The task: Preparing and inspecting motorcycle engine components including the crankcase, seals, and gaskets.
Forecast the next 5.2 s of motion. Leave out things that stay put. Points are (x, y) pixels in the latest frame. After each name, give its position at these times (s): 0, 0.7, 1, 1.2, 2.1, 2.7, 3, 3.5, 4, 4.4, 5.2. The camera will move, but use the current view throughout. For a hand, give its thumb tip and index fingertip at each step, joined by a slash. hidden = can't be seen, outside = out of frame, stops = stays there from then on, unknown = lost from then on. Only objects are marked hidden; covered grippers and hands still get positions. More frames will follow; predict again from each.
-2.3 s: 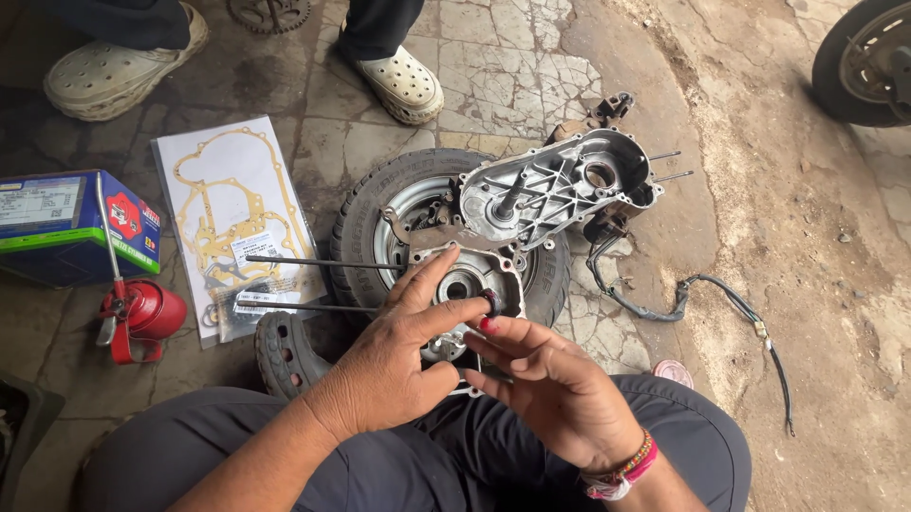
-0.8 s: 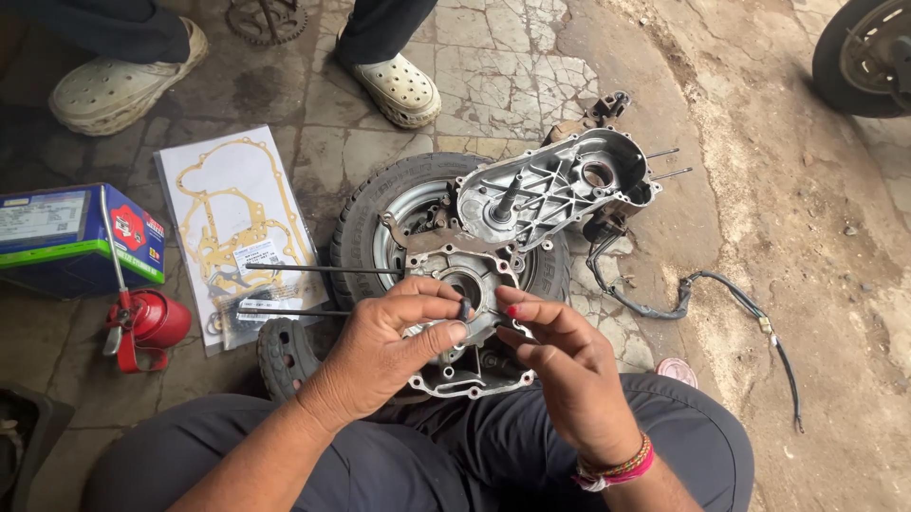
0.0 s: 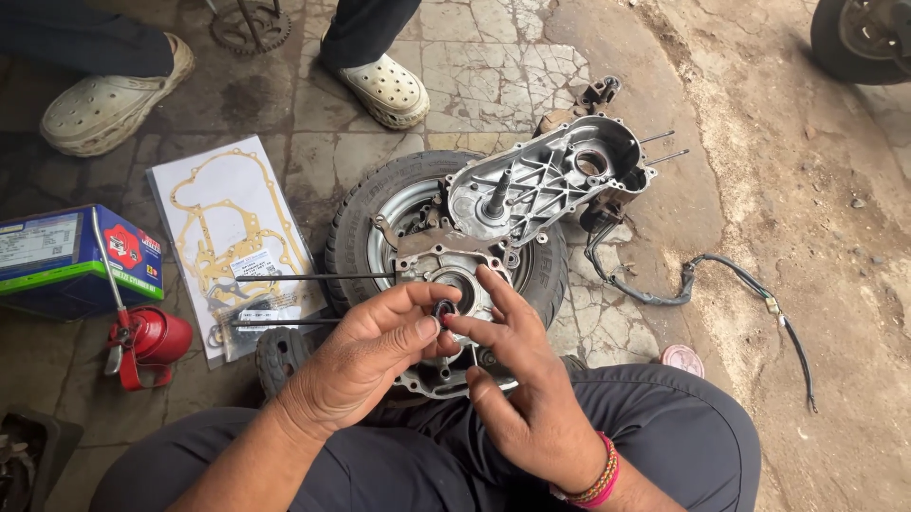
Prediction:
left hand: (426, 321)/(456, 298) (439, 337)/(455, 299) (439, 341)/(453, 302) (441, 340)/(455, 302) (428, 319)/(459, 303) (430, 324)/(459, 306) (432, 327)/(461, 307) (430, 328)/(459, 307) (431, 326)/(460, 305) (434, 333)/(461, 311) (432, 326)/(459, 308)
right hand: (480, 382)/(452, 319) (491, 383)/(465, 317) (490, 397)/(452, 324) (503, 385)/(466, 316) (476, 388)/(452, 301) (496, 374)/(450, 320) (504, 366)/(471, 320) (482, 381)/(451, 326) (495, 370)/(462, 328) stops

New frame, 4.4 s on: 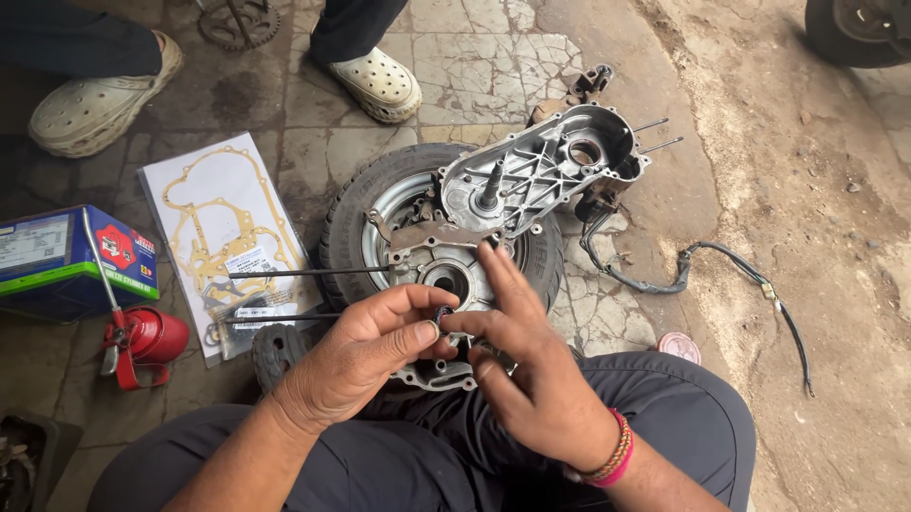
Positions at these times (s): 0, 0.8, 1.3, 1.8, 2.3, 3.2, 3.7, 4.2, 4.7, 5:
small black rubber oil seal: (444, 319) (443, 314) (442, 315) (440, 316) (442, 320) (440, 317) (442, 320) (452, 348) (432, 314) (429, 300)
left hand: (425, 326)/(453, 304) (423, 319)/(450, 301) (422, 319)/(450, 301) (422, 321)/(450, 301) (432, 333)/(452, 304) (422, 320)/(450, 303) (420, 320)/(449, 307) (436, 343)/(455, 326) (418, 303)/(436, 301) (422, 303)/(431, 286)
right hand: (486, 360)/(450, 322) (488, 364)/(454, 312) (482, 368)/(447, 317) (481, 371)/(443, 324) (489, 350)/(455, 321) (488, 353)/(470, 331) (467, 354)/(468, 315) (450, 383)/(457, 330) (511, 330)/(512, 296) (496, 328)/(496, 302)

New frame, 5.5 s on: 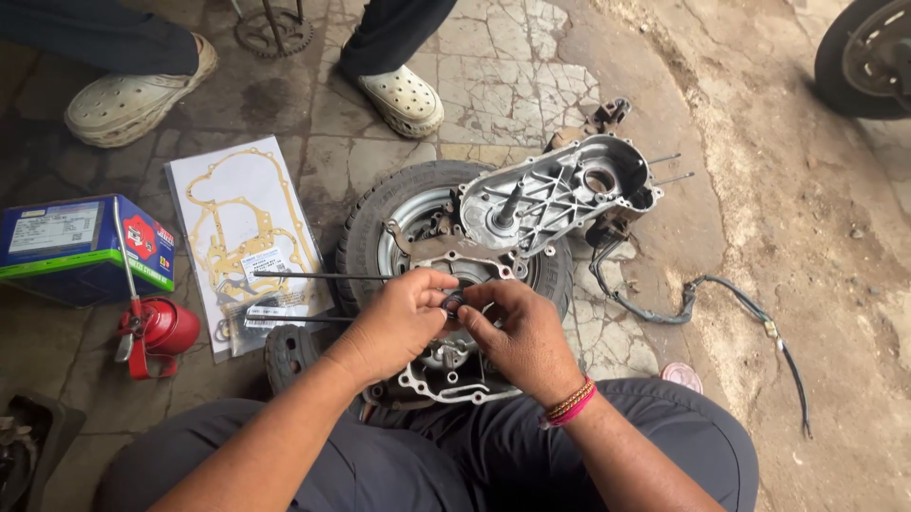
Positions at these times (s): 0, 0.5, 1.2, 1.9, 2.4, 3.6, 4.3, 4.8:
left hand: (442, 315)/(456, 284) (434, 303)/(437, 262) (423, 306)/(417, 261) (414, 311)/(418, 263) (417, 313)/(420, 266) (443, 345)/(463, 297) (461, 306)/(445, 292) (460, 308)/(446, 304)
right hand: (463, 313)/(468, 297) (475, 300)/(479, 282) (469, 316)/(465, 305) (461, 314)/(462, 309) (467, 320)/(462, 302) (499, 305)/(488, 282) (469, 303)/(528, 218) (467, 304)/(520, 216)

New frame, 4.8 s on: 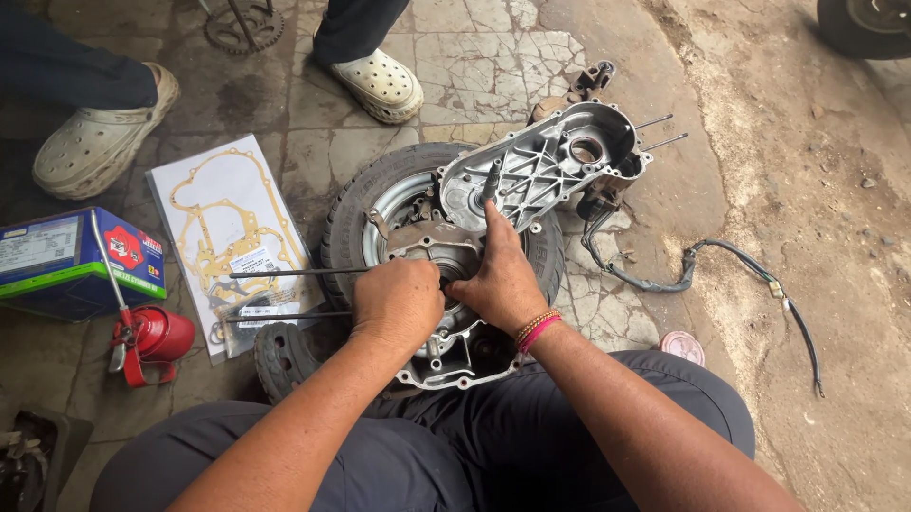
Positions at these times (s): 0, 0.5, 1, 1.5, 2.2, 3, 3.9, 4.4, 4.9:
left hand: (440, 297)/(425, 294) (437, 295)/(424, 296) (433, 287)/(423, 269) (434, 291)/(394, 232) stops

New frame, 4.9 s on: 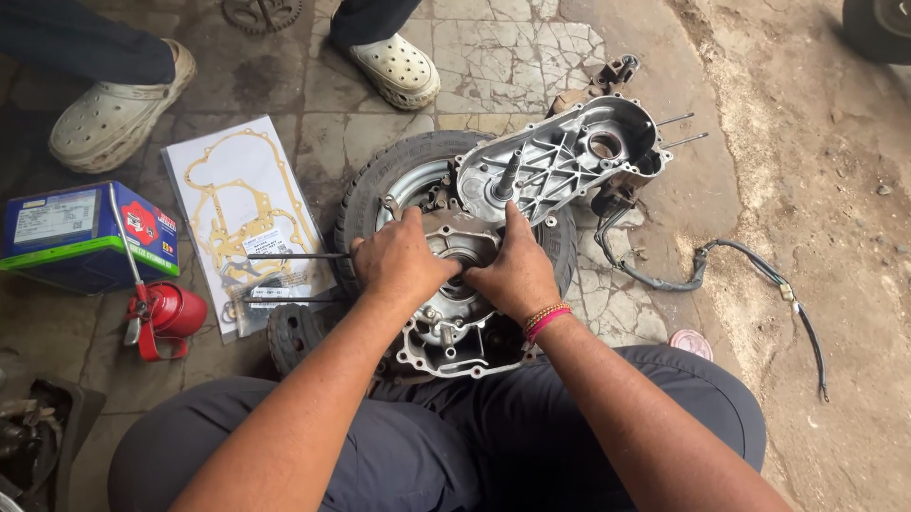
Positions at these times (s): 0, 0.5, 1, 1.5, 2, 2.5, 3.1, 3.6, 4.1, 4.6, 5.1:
left hand: (458, 269)/(415, 222) (460, 272)/(415, 228) (453, 280)/(413, 213) (450, 288)/(412, 216) (447, 287)/(407, 208) (448, 285)/(397, 199) (412, 286)/(396, 223) (406, 362)/(404, 295) (403, 410)/(408, 334) (408, 407)/(404, 328) (414, 397)/(405, 354)
right hand: (470, 275)/(519, 199) (468, 275)/(520, 200) (464, 284)/(522, 201) (463, 285)/(519, 197) (463, 288)/(519, 202) (500, 263)/(527, 201) (566, 271)/(534, 241) (533, 327)/(519, 256) (550, 335)/(523, 277) (546, 326)/(528, 304) (555, 319)/(536, 299)

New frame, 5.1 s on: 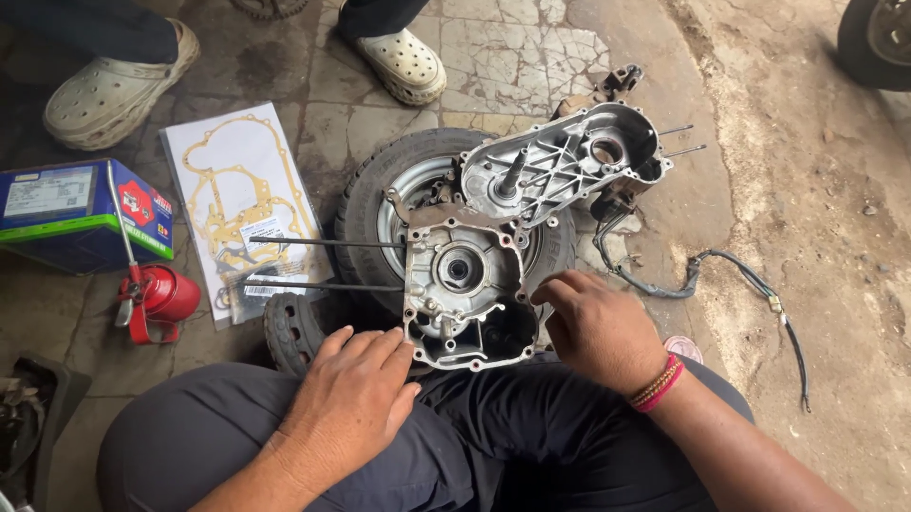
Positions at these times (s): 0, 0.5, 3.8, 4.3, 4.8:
steel rod tool: hidden hidden (817, 398) (491, 273) (490, 271)
left hand: (413, 394)/(405, 350) (410, 373)/(401, 330) (443, 273)/(405, 176) (447, 269)/(415, 210) (448, 270)/(415, 213)
right hand: (557, 320)/(539, 300) (624, 288)/(609, 247) (820, 413)/(877, 386) (480, 288)/(487, 255) (487, 282)/(488, 250)

